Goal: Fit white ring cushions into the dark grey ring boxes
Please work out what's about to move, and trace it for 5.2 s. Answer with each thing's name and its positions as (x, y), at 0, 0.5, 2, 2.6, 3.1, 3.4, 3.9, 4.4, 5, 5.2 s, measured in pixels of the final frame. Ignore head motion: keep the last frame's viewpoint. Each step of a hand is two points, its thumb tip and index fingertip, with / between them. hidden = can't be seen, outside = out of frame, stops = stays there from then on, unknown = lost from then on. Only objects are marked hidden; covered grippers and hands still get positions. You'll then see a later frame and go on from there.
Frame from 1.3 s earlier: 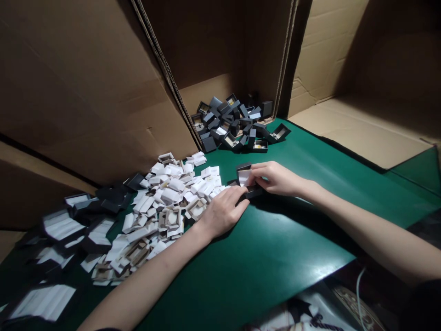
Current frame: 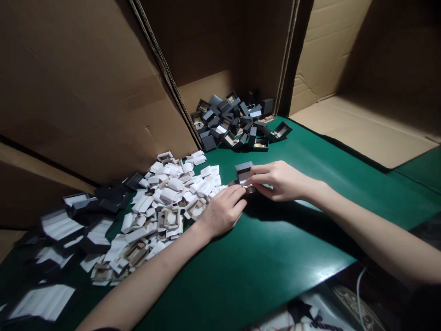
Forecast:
flat white lid liner: hidden hidden hidden hidden hidden hidden (218, 169) (241, 185) (251, 164) (252, 172)
left hand: (243, 204)/(247, 204) (243, 205)/(247, 205) (243, 206)/(245, 205) (203, 170)/(209, 169) (207, 175)/(211, 170) (208, 177)/(212, 167) (211, 176)/(221, 166) (235, 192)/(249, 184) (241, 197)/(243, 175) (245, 207)/(251, 189)
right hand: (256, 185)/(247, 188) (254, 185)/(247, 188) (281, 134)/(276, 155) (274, 146)/(276, 152) (281, 155)/(291, 149) (280, 163)/(281, 156) (258, 168)/(252, 166) (246, 187)/(239, 177) (258, 161)/(252, 152) (256, 170)/(252, 168)

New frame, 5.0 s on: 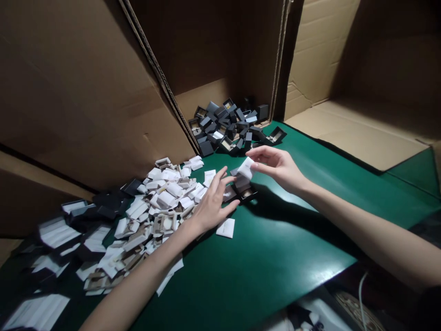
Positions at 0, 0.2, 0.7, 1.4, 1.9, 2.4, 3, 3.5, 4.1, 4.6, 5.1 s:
dark grey ring box: (244, 188) (241, 182) (240, 185) (246, 192) (247, 192) (249, 181) (250, 178) (250, 177) (250, 176) (253, 174) (251, 169)
flat white lid liner: (245, 169) (247, 177) (242, 184) (245, 188) (245, 188) (249, 177) (249, 180) (250, 180) (248, 179) (252, 177) (250, 171)
left hand: (238, 202)/(239, 180) (242, 211)/(247, 194) (242, 208)/(244, 198) (245, 208)/(243, 204) (244, 211)/(243, 204) (235, 205)/(239, 181) (226, 200)/(234, 187) (231, 204)/(236, 189) (231, 204)/(235, 193) (231, 204)/(235, 193) (233, 189)/(236, 180)
right hand: (252, 166)/(247, 157) (251, 175)/(247, 173) (245, 181)/(241, 184) (243, 180)/(241, 175) (247, 185)/(239, 178) (251, 174)/(246, 169) (254, 173)/(246, 168) (256, 174)/(248, 177) (249, 185)/(253, 181) (253, 181)/(252, 174) (250, 176)/(253, 175)

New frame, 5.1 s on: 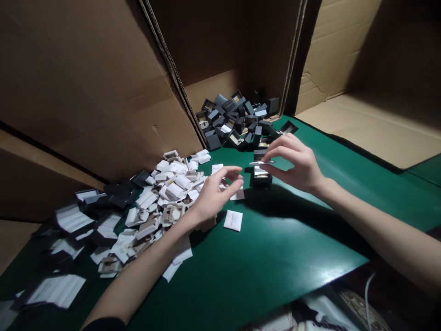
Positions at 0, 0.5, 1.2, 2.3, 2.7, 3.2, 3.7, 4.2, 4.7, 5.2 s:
dark grey ring box: (262, 170) (262, 170) (262, 170) (257, 192) stops
flat white lid liner: (260, 164) (244, 177) (263, 151) (252, 181) (252, 183) (252, 182) (252, 182) (255, 179) stops
left hand: (243, 181)/(245, 173) (248, 182)/(249, 179) (244, 183)/(243, 172) (258, 205)/(247, 171) (258, 205)/(250, 175) (259, 206)/(248, 172) (259, 206)/(249, 173) (259, 208)/(248, 173) (259, 210)/(248, 174) (260, 212)/(251, 174)
right hand: (261, 169)/(264, 168) (255, 185)/(249, 175) (269, 149)/(269, 149) (253, 176)/(252, 176) (253, 178)/(251, 179) (252, 174)/(253, 177) (249, 179)/(252, 174) (248, 184)/(248, 173) (253, 184)/(249, 173) (254, 177)/(251, 173)

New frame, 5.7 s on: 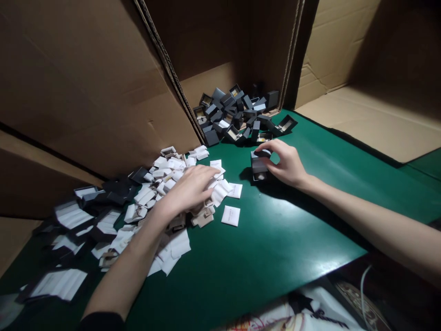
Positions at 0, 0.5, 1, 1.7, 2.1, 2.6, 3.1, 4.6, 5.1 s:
dark grey ring box: (260, 166) (260, 167) (262, 164) (262, 164) (262, 164) (262, 164) (262, 164) (248, 166) (244, 169)
flat white lid liner: (260, 164) (260, 163) (261, 162) (263, 160) (263, 160) hidden hidden (246, 160) (244, 162)
white ring cushion: hidden hidden (238, 166) (240, 186) (243, 186) (244, 169) (257, 168) (252, 172) (244, 176)
left hand: (215, 187)/(224, 175) (203, 185)/(211, 174) (235, 178)/(238, 160) (250, 197)/(244, 176) (253, 198)/(246, 177) (243, 180)/(242, 162) (254, 203)/(262, 189) (242, 189)/(246, 186) (240, 185)/(240, 172)
right hand: (264, 159)/(257, 154) (259, 164)/(254, 154) (252, 173)/(246, 171) (241, 199)/(237, 179) (245, 194)/(239, 181) (248, 184)/(246, 161) (263, 175)/(255, 165) (257, 177)/(249, 171) (249, 181)/(243, 176)

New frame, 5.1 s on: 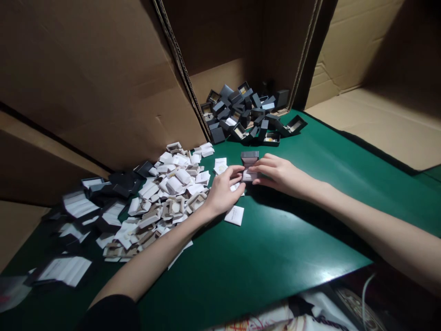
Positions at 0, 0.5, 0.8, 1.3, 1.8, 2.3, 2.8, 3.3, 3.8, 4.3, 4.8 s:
white ring cushion: (249, 175) (246, 181) (247, 182) (246, 180) (249, 175) (249, 176) (248, 173) (247, 174) (251, 180) (254, 183) (258, 184)
left hand: (245, 184)/(246, 170) (251, 187)/(250, 179) (249, 187)/(250, 182) (246, 185)/(249, 182) (249, 186)/(249, 188) (247, 186)/(249, 189) (250, 187)/(254, 184) (252, 190)/(254, 183) (252, 194)/(257, 186) (254, 194)/(261, 183) (259, 204)/(261, 184)
right hand: (255, 181)/(248, 175) (256, 182)/(247, 182) (255, 181)/(253, 180) (255, 180)/(253, 181) (256, 180)/(255, 182) (256, 180)/(258, 183) (254, 182)/(257, 183) (256, 174)/(252, 174) (254, 170)/(253, 172) (252, 166)/(255, 161) (255, 167)/(258, 161)

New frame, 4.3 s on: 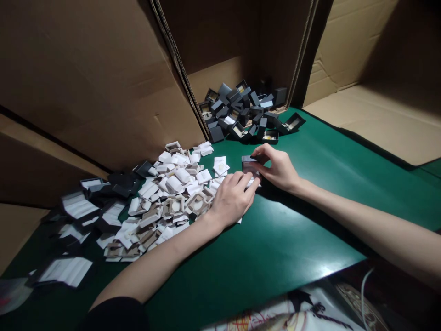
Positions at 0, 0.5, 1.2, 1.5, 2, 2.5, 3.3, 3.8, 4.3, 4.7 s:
dark grey ring box: (251, 170) (252, 170) (253, 175) (253, 174) (250, 193) (250, 206) (108, 178) (113, 172) (102, 178) (102, 178)
flat white lid liner: (250, 166) (251, 166) (251, 169) (251, 170) (249, 177) hidden hidden hidden hidden hidden
white ring cushion: (253, 181) (256, 182) (257, 183) (257, 182) (251, 196) (250, 211) (95, 174) (105, 170) (101, 174) (101, 174)
left hand: (253, 192)/(260, 181) (258, 201)/(260, 181) (256, 201)/(260, 184) (256, 202)/(263, 188) (242, 180)/(241, 185) (244, 190)/(244, 193) (95, 174)/(94, 166) (101, 165)/(96, 162) (145, 194)/(143, 176) (170, 190)/(164, 171)
right hand: (251, 164)/(254, 159) (254, 165)/(256, 159) (256, 171)/(255, 160) (256, 170)/(257, 161) (251, 182)/(253, 174) (249, 196)/(244, 186) (251, 185)/(250, 189) (248, 189)/(249, 194) (250, 179)/(251, 184) (247, 162)/(248, 164)

